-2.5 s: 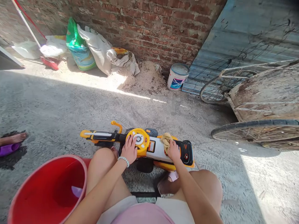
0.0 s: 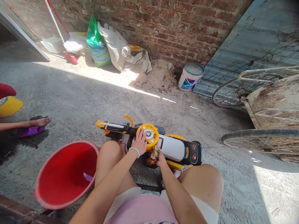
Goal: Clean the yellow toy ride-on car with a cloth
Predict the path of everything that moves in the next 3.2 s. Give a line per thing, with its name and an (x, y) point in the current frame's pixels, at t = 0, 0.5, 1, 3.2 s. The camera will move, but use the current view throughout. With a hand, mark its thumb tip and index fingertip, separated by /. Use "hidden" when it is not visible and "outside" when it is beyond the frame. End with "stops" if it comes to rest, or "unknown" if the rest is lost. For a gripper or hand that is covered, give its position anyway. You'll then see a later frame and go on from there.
yellow-brown patterned cloth: (153, 156) (167, 150) (157, 147) (142, 150)
left hand: (145, 142)/(146, 132) (145, 142)/(146, 133) (144, 143)/(146, 132) (131, 142)/(130, 139)
right hand: (155, 148)/(152, 150) (172, 152)/(171, 147) (149, 151)/(149, 145) (146, 154)/(142, 148)

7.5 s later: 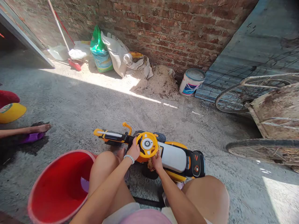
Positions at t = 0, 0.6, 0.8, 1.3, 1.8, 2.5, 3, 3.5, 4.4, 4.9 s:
yellow-brown patterned cloth: (151, 164) (163, 157) (163, 156) (179, 156) (176, 158) (161, 148) (184, 159) (160, 172) (197, 157) (193, 153)
right hand: (152, 153)/(152, 149) (163, 155)/(166, 148) (161, 159)/(160, 150) (178, 158)/(180, 154) (176, 162)/(176, 155) (162, 155)/(159, 149) (182, 159)/(186, 157) (159, 164)/(161, 166) (199, 157)/(197, 152) (190, 150)/(191, 149)

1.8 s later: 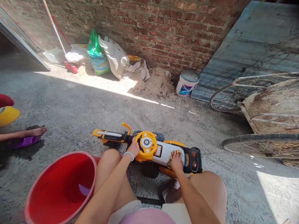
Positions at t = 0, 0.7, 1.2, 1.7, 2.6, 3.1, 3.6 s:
yellow-brown patterned cloth: (174, 157) (160, 147) (182, 157) (159, 170) (194, 154) (191, 151) (198, 151)
right hand: (174, 160)/(174, 153) (161, 154)/(158, 148) (180, 157)/(184, 155) (158, 163)/(160, 165) (196, 154)/(195, 149) (187, 147)/(189, 147) (186, 155)/(185, 155)

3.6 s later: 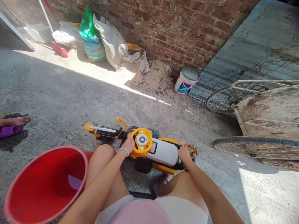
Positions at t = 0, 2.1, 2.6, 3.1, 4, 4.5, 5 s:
yellow-brown patterned cloth: (192, 150) (147, 132) (141, 145) (146, 148) (142, 142) (146, 143) (148, 139)
left hand: (133, 139)/(132, 133) (135, 145)/(134, 139) unknown
right hand: (180, 153)/(179, 154) (149, 134)/(150, 132) (144, 151)/(144, 146) (149, 151)/(149, 147) (144, 145)/(144, 143) (146, 144)/(148, 142) (148, 138)/(148, 136)

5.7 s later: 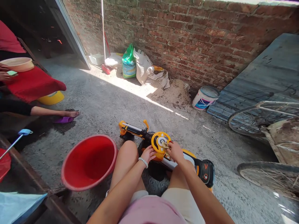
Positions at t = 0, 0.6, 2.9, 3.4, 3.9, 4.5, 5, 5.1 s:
yellow-brown patterned cloth: (166, 148) (163, 146) hidden (162, 161) (164, 164) (140, 153) (151, 155) (151, 155)
left hand: (153, 148)/(154, 145) (146, 146)/(147, 142) (155, 157)/(160, 147) (153, 157)/(159, 146) (153, 156)/(158, 146) (136, 139)/(137, 134) (142, 144)/(142, 139) (142, 145)/(143, 139)
right hand: (168, 148)/(167, 147) (163, 158)/(159, 156) unknown

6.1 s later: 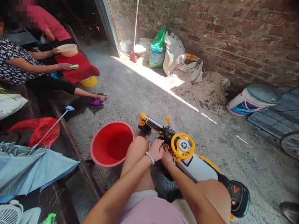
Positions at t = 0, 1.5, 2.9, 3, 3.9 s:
yellow-brown patterned cloth: (167, 151) (192, 163) (192, 169) (185, 169) (170, 179)
left hand: (161, 148)/(165, 141) (160, 145)/(163, 140) (169, 145)/(163, 132) (172, 151)/(167, 140) (167, 165)/(170, 157)
right hand: (160, 156)/(155, 150) (194, 158)/(193, 151) (188, 161)/(188, 162) (184, 163)/(186, 166) (170, 174)/(167, 171)

